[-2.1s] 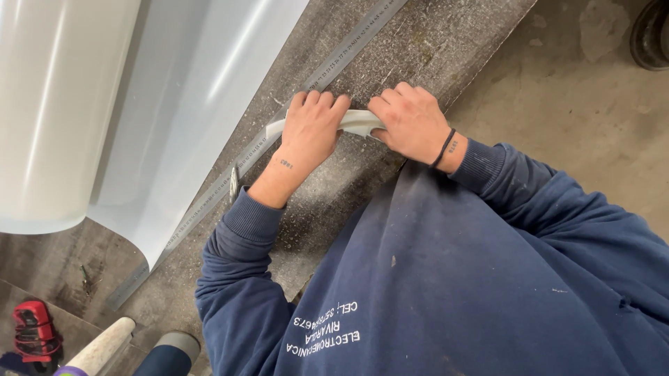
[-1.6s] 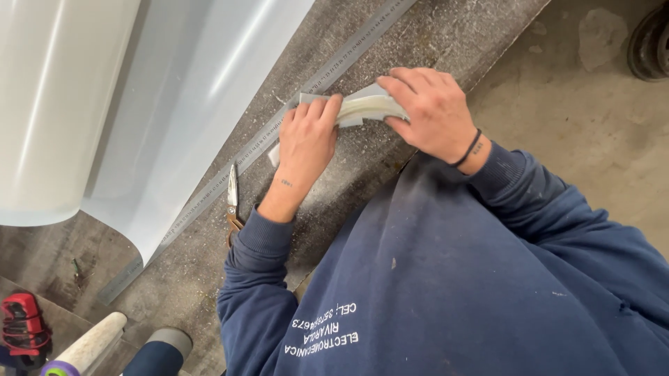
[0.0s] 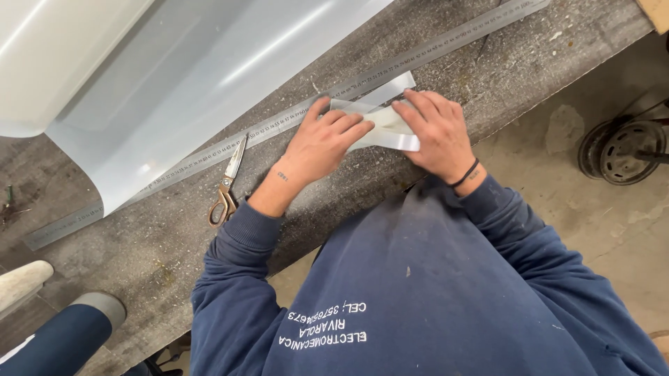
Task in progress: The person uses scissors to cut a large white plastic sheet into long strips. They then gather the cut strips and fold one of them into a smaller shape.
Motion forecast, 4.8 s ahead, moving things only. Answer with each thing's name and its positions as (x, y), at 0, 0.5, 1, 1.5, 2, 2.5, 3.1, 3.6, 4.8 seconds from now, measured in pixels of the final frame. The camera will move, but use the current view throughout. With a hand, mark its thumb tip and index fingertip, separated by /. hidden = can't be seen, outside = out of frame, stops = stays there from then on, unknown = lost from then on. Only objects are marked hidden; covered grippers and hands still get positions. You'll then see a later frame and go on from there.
bundle of white plastic strips: (376, 121) (370, 129) (369, 125) (372, 107) (379, 107) (384, 115) (363, 131) (378, 130) (411, 68)
left hand: (348, 143)/(366, 125) (339, 141)/(358, 114) (343, 152)/(355, 116) (345, 161)/(371, 111) (359, 166)/(372, 99) (356, 174)/(362, 133) (359, 176)/(352, 125) (372, 156)/(377, 115) (471, 203)/(471, 192)
right hand: (393, 132)/(393, 103) (401, 128)/(408, 92) (424, 122)/(417, 105) (394, 131)/(403, 99) (398, 130)/(417, 90) (396, 145)/(419, 108) (392, 163)/(377, 113) (402, 135)/(404, 124) (521, 214)/(510, 189)

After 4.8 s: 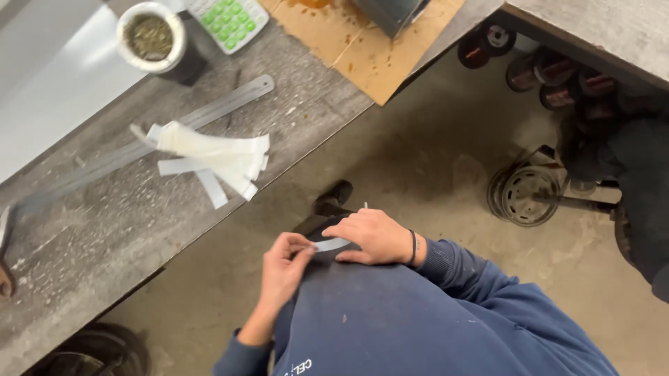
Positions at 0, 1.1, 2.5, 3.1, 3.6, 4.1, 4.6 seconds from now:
single white plastic strip: (332, 243) (324, 261) (288, 297) (284, 311) (289, 308) (283, 302) (271, 299)
left hand: (311, 250)/(309, 240) (320, 262)/(313, 265) (288, 331)/(287, 326) (296, 337)/(288, 333) (304, 324)/(296, 322) (280, 322)/(279, 319) (270, 319)/(272, 314)
right hand: (335, 258)/(328, 235) (326, 265)/(315, 257) (332, 313)/(325, 304) (319, 328)/(314, 318) (314, 327)/(308, 318) (297, 303)/(300, 289) (295, 306)/(297, 292)

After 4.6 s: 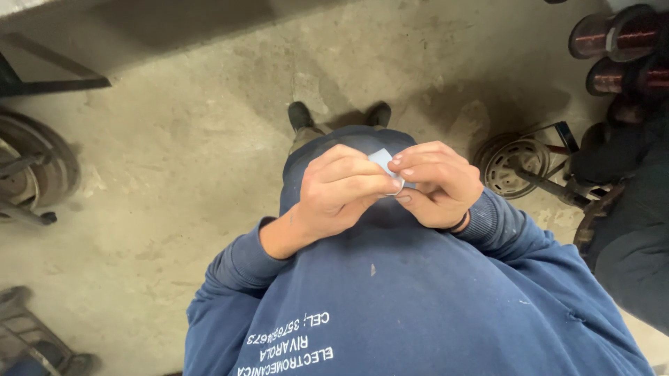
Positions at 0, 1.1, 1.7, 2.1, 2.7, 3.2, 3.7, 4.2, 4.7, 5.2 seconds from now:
single white plastic strip: (383, 164) (378, 159) (370, 157) (372, 165) (430, 159) (415, 162) (410, 158) (403, 161) (392, 168) (366, 192)
left hand: (390, 187)/(398, 183) (387, 195)/(398, 194) (383, 193)/(392, 196) (382, 187)/(398, 201) (394, 184)/(394, 171) (377, 176)/(376, 157) (373, 167)/(377, 156) (353, 173)/(358, 164) (365, 175)/(368, 169) (336, 203)/(338, 201)
right hand: (395, 191)/(402, 177) (405, 208)/(407, 185) (408, 213)/(404, 198) (406, 219)/(404, 207) (398, 199)/(398, 169) (392, 165)/(388, 154) (382, 163)/(381, 153) (379, 171)/(380, 161) (372, 174)/(375, 170) (371, 187)/(378, 179)

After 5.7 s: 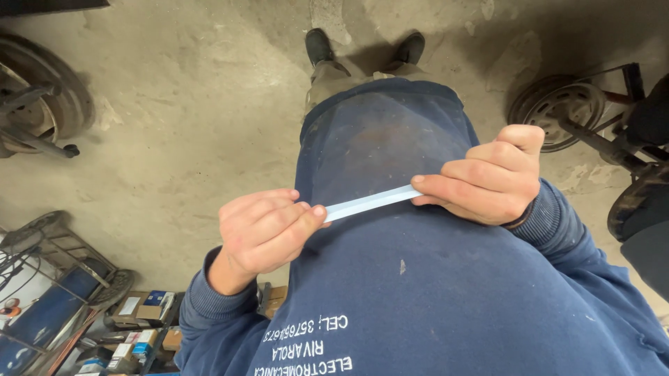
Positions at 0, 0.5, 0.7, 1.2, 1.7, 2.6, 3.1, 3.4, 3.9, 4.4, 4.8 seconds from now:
single white plastic strip: (371, 202) (373, 189) (376, 164) (368, 162) (360, 153) (356, 153) (353, 152) (349, 153) (344, 153) (339, 156) (343, 164)
left hand: (314, 222)/(322, 213) (305, 198)/(306, 194) (339, 173)/(342, 141) (399, 160)/(400, 148) (401, 159)/(397, 148) (399, 149)/(407, 138) (398, 149)/(401, 143) (396, 150)/(398, 144) (390, 152)/(401, 150) (383, 153)/(398, 153) (389, 160)/(400, 156)
right hand: (417, 191)/(420, 178) (422, 183)/(425, 170) (408, 167)/(405, 152) (416, 167)/(416, 154) (410, 152)/(406, 139) (429, 151)/(430, 136) (412, 151)/(413, 143) (412, 152)/(413, 148) (406, 153)/(410, 152) (409, 156)/(408, 147) (411, 164)/(414, 151)

